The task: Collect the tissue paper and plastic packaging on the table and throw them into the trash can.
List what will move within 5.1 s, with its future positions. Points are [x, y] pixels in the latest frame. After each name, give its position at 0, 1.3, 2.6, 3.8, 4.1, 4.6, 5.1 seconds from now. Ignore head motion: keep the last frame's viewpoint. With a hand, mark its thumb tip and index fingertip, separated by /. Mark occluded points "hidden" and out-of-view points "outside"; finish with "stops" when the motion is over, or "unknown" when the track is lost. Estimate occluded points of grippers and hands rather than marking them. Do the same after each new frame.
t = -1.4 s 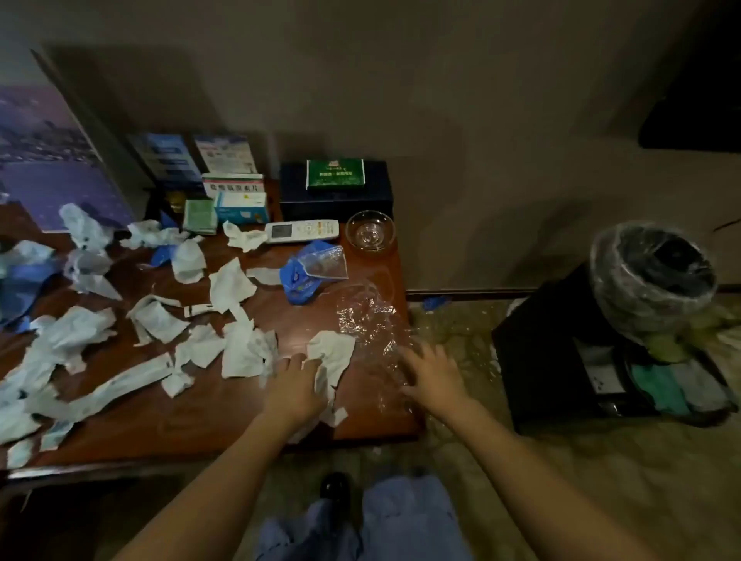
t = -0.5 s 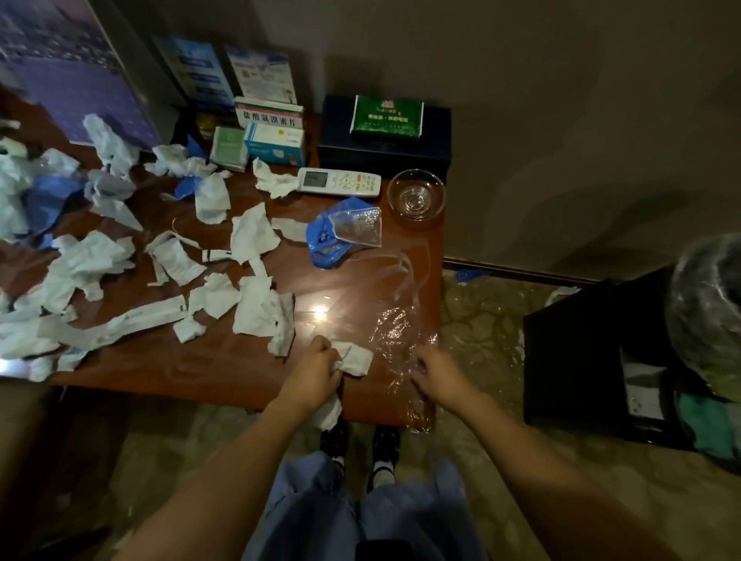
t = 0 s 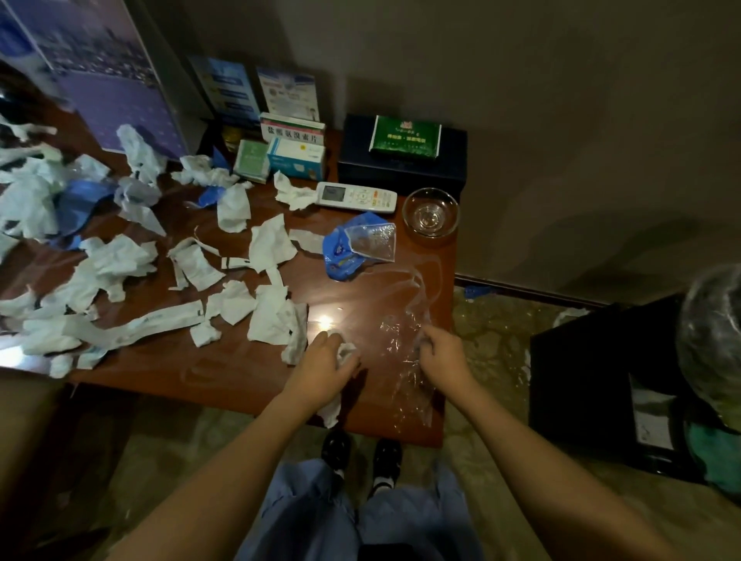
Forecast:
crumpled white tissue: [344, 354] [284, 324] [499, 310] outside outside outside hidden
clear plastic wrap: [405, 347] [342, 316] hidden hidden hidden hidden hidden
blue plastic packaging: [357, 244] [354, 262] [575, 353] outside outside outside outside
left hand: [356, 348]/[347, 347] [285, 307]/[279, 314] [482, 303]/[494, 301] outside outside outside outside
right hand: [427, 345]/[415, 351] [343, 292]/[349, 274] [571, 354]/[578, 343] outside outside outside outside

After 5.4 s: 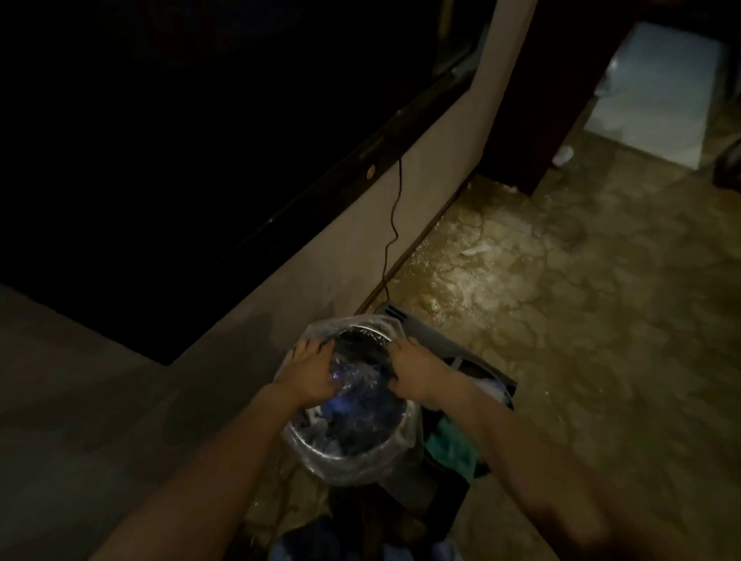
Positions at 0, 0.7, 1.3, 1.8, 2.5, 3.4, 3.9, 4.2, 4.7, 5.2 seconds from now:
left hand: [344, 375]/[335, 332] outside unknown
right hand: [389, 377]/[386, 350] outside/[303, 514] unknown

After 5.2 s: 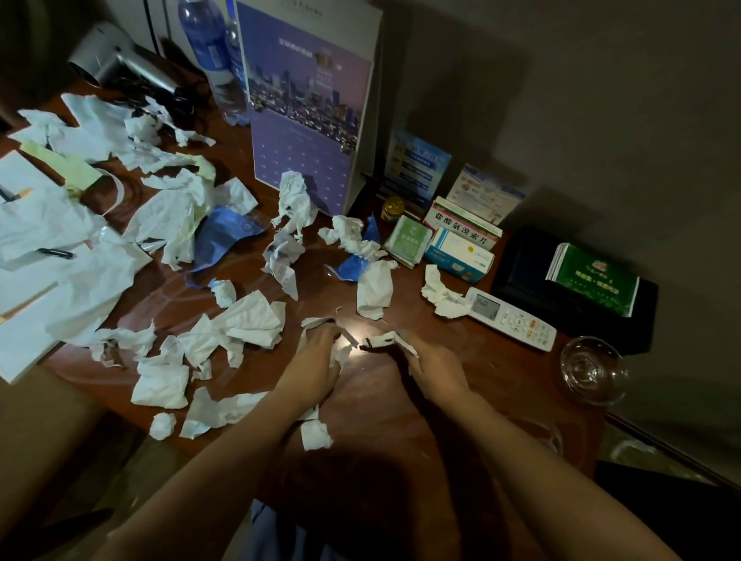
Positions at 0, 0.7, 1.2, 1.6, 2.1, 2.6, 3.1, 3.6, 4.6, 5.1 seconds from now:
white tissue pieces: [394, 341] [380, 361] [417, 330] [433, 292] [430, 332] [488, 388] outside outside outside outside
torn white tissue scraps: [333, 344] [350, 333] [351, 332] [370, 314] [365, 328] [412, 387] [532, 538] outside outside outside
left hand: [340, 352]/[342, 332] [350, 331]/[341, 308] [356, 330]/[353, 330] [365, 311]/[369, 302] [367, 323]/[363, 337] [415, 384]/[424, 368] [537, 526]/[543, 529] outside outside outside
right hand: [403, 342]/[393, 317] [379, 356]/[383, 368] [417, 328]/[421, 340] [431, 297]/[443, 296] [421, 332]/[422, 327] [472, 383]/[471, 372] outside outside outside outside

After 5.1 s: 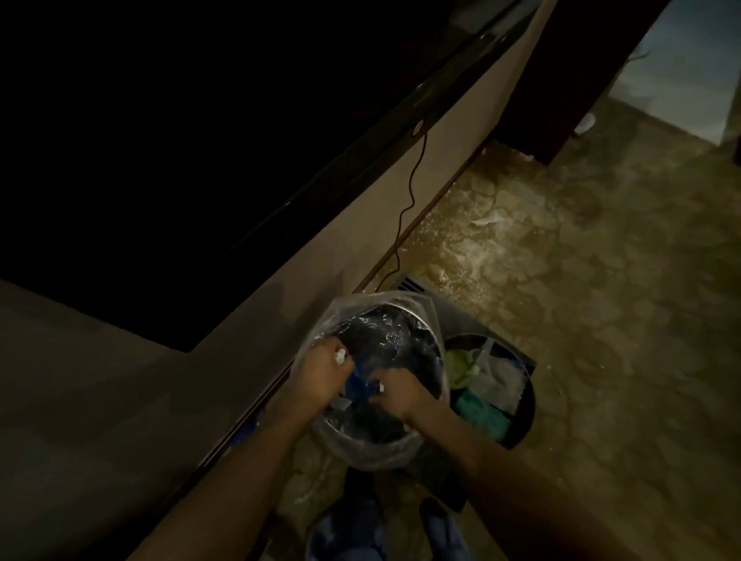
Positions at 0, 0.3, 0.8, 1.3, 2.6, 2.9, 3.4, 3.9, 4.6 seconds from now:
white tissue pieces: [380, 386] [389, 386] [406, 385] [482, 529] hidden hidden hidden hidden hidden
torn white tissue scraps: [340, 356] [353, 356] [372, 394] [425, 532] hidden hidden hidden hidden hidden
left hand: [349, 356]/[348, 356] [360, 353]/[353, 353] [369, 360]/[357, 341] outside unknown
right hand: [371, 395]/[364, 379] [380, 384]/[385, 358] [393, 399]/[398, 340] outside/[474, 525] unknown

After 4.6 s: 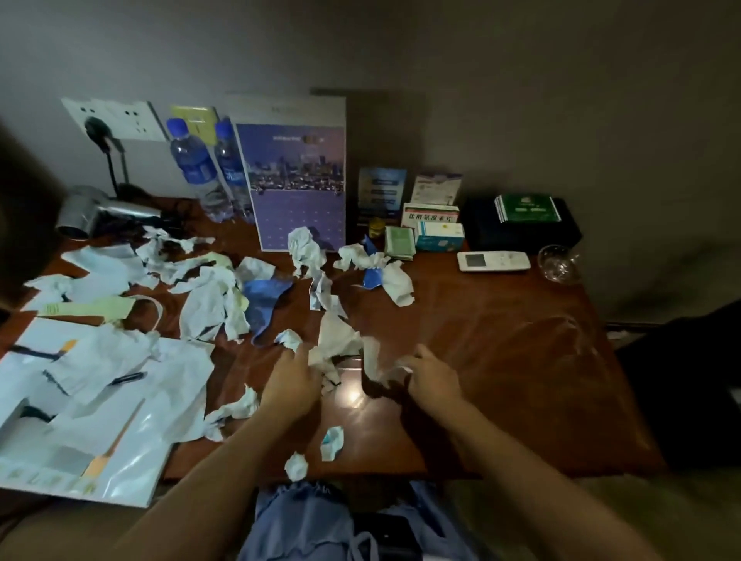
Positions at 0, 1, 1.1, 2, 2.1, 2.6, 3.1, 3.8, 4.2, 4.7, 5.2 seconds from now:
long white tissue strip: [382, 364] [432, 340] [432, 340] [426, 335] [421, 326] [397, 283] [447, 287] [558, 359] [716, 430] outside outside
large crumpled white tissue: [332, 341] [341, 336] [343, 336] [367, 309] [373, 309] [369, 310] [397, 307] [488, 340] [616, 370] outside outside
left hand: [315, 363]/[310, 343] [349, 346]/[335, 345] [347, 342]/[335, 342] [373, 303]/[363, 305] [377, 303]/[368, 308] [370, 305]/[369, 315] [401, 301]/[396, 314] [501, 338]/[489, 339] [623, 375]/[634, 376] outside outside
right hand: [406, 371]/[393, 358] [450, 346]/[452, 347] [447, 338]/[449, 337] [437, 355]/[428, 336] [440, 354]/[430, 341] [395, 293]/[391, 275] [444, 292]/[443, 293] [551, 361]/[540, 349] [675, 409]/[701, 429] outside outside

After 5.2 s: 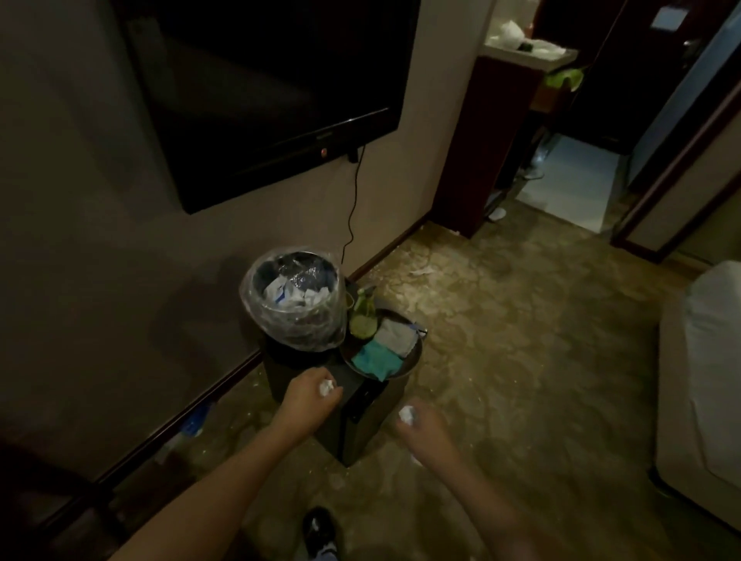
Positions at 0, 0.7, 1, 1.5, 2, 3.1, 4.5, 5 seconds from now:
long white tissue strip: [406, 414] [362, 260] [334, 250] [307, 259] [308, 278] [323, 262] hidden hidden
large crumpled white tissue: [326, 387] [301, 268] [301, 264] [282, 256] [288, 271] [300, 265] hidden hidden
left hand: [339, 384]/[333, 388] [309, 267]/[304, 273] [303, 264]/[302, 273] [281, 259]/[285, 272] [281, 281]/[281, 274] [291, 281]/[288, 281] unknown
right hand: [395, 417]/[402, 422] [355, 262]/[362, 260] [328, 251]/[326, 249] [298, 259]/[305, 252] [305, 279]/[307, 270] [328, 260]/[319, 252] outside unknown

